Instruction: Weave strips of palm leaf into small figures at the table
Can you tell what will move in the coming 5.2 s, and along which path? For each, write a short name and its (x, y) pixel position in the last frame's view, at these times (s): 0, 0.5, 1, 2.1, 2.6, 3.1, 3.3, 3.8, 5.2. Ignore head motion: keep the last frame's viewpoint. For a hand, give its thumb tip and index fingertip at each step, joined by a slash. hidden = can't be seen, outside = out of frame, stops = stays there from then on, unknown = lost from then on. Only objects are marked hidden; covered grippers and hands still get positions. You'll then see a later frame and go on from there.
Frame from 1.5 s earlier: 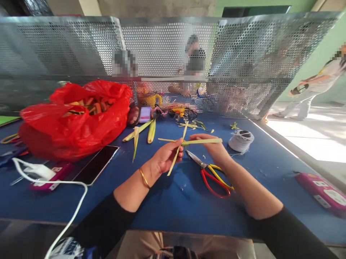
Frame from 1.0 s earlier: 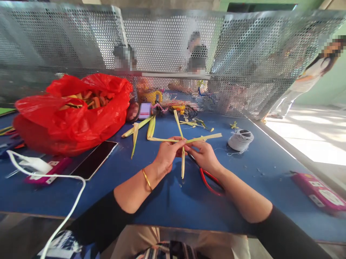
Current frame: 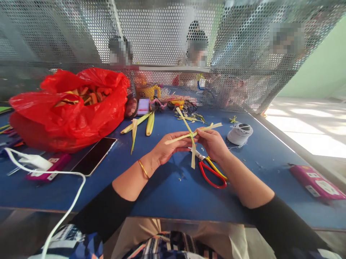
woven palm leaf figure: (192, 135) (185, 144) (190, 148) (182, 145) (175, 141) (178, 139) (182, 141) (178, 136) (182, 136)
left hand: (189, 142)/(192, 135) (191, 145)/(191, 148) (195, 151)/(196, 147) (185, 141)/(187, 146) unknown
right hand: (194, 130)/(195, 135) (187, 135)/(191, 143) (189, 133)/(194, 140) (187, 143)/(186, 146) (178, 152)/(181, 156) (183, 145)/(181, 148) (188, 138)/(190, 142) (185, 140)/(190, 143) (191, 145)/(186, 140)

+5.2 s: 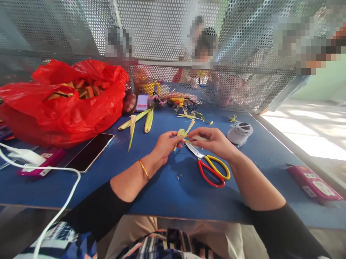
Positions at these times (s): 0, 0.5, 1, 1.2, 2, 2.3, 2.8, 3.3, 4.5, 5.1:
woven palm leaf figure: (182, 135) (185, 136) (185, 136) (185, 136) (195, 153) (195, 156) (173, 129) (181, 130) (188, 145) (191, 150)
left hand: (186, 137)/(183, 136) (189, 139)/(185, 139) (189, 140)/(186, 139) (189, 141)/(187, 139) (198, 160)/(194, 163) (206, 163)/(191, 166) (182, 126)/(181, 130) (188, 131)/(188, 134) (197, 148)/(192, 151) (202, 149)/(195, 159)
right hand: (191, 143)/(187, 138) (191, 131)/(193, 134) (190, 137)/(191, 141) (190, 137)/(189, 140) (191, 133)/(195, 138) (187, 137)/(190, 141) (179, 144)/(180, 152) (181, 146)/(180, 154) (190, 135)/(190, 138) (190, 136)/(194, 142)

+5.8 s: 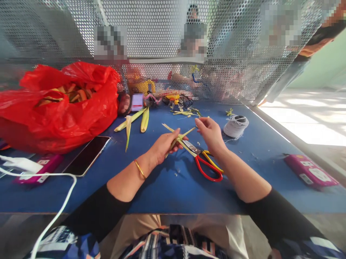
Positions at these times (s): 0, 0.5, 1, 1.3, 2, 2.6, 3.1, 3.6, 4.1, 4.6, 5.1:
woven palm leaf figure: (178, 139) (180, 144) (182, 142) (173, 127) (175, 129) (176, 132) (174, 133) (177, 137) (179, 139) (183, 146) (177, 140)
left hand: (184, 129)/(188, 142) (188, 137)/(188, 148) (188, 135)/(187, 145) (178, 130)/(181, 127) (181, 129)/(182, 129) (181, 132)/(180, 134) (179, 128)/(178, 133) (188, 136)/(184, 142) (188, 140)/(185, 146) (195, 146)/(182, 156) (186, 134)/(184, 144)
right hand: (192, 121)/(192, 124) (184, 129)/(185, 133) (190, 121)/(191, 128) (196, 120)/(196, 130) (175, 143)/(178, 151) (178, 140)/(179, 147) (177, 142)/(182, 153) (184, 128)/(185, 133) (188, 125)/(189, 126) (184, 135)/(183, 138) (183, 136)/(183, 139)

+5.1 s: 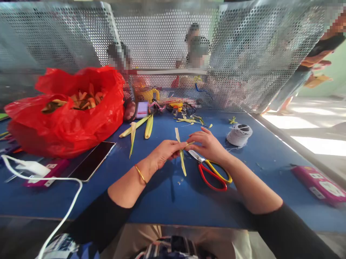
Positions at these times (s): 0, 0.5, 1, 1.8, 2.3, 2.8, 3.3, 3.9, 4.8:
woven palm leaf figure: (181, 147) (178, 137) (180, 137) (186, 132) (182, 137) (177, 137) (185, 146) (184, 151) (176, 142)
left hand: (190, 142)/(188, 152) (181, 137)/(183, 137) (185, 138)/(186, 137) (180, 140)/(184, 128) (187, 139)/(184, 139) (182, 137)/(182, 136) (189, 145)/(189, 143) (189, 151)/(191, 152) (181, 142)/(181, 139)
right hand: (186, 144)/(186, 147) (196, 138)/(192, 136) (179, 150)/(181, 160) (185, 140)/(185, 145) (186, 144)/(188, 152) (189, 138)/(187, 146) (184, 143)/(180, 147) (185, 143)/(184, 147) (172, 154)/(176, 166)

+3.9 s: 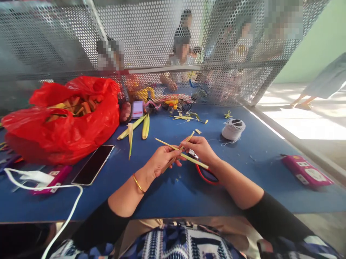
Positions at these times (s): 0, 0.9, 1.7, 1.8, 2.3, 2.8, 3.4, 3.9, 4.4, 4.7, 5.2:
woven palm leaf figure: (180, 150) (172, 142) (168, 142) (167, 140) (182, 171) (175, 147) (173, 146) (169, 145) (171, 144) (172, 145) (178, 146)
left hand: (185, 150)/(187, 150) (176, 142)/(177, 138) (171, 138)/(172, 137) (171, 138)/(172, 138) (187, 162)/(185, 172) (179, 146)/(180, 149) (174, 143)/(178, 145) (171, 143)/(173, 143) (171, 142)/(176, 142) (176, 145)/(179, 142) (179, 144)/(181, 143)
right hand: (180, 143)/(180, 147) (169, 154)/(173, 165) (183, 139)/(184, 143) (189, 135)/(189, 139) (174, 146)/(178, 152) (178, 147)/(180, 154) (176, 150)/(176, 153) (182, 165)/(178, 157) (196, 139)/(191, 135) (166, 163)/(167, 164) (183, 140)/(183, 144)

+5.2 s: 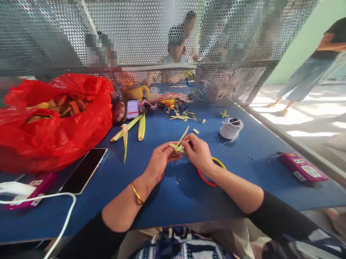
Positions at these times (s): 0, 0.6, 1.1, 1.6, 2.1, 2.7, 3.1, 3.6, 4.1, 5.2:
woven palm leaf figure: (177, 147) (171, 143) (178, 146) (177, 147) (176, 146) (178, 144) (178, 146) (179, 146) (179, 146) (184, 161)
left hand: (179, 145)/(181, 144) (175, 144)/(172, 140) (183, 150)/(182, 148) (182, 150)/(182, 148) (182, 148)/(180, 148) (179, 149)/(179, 146) (178, 149)/(178, 145) (180, 149)/(179, 145) (180, 150)/(181, 148) (194, 160)/(183, 169)
right hand: (183, 141)/(183, 145) (183, 143)/(176, 139) (180, 145)/(181, 151) (180, 148)/(183, 150) (177, 150)/(179, 149) (182, 147)/(187, 154) (179, 149)/(183, 155) (181, 147)/(187, 154) (181, 148)/(184, 155) (181, 143)/(183, 149)

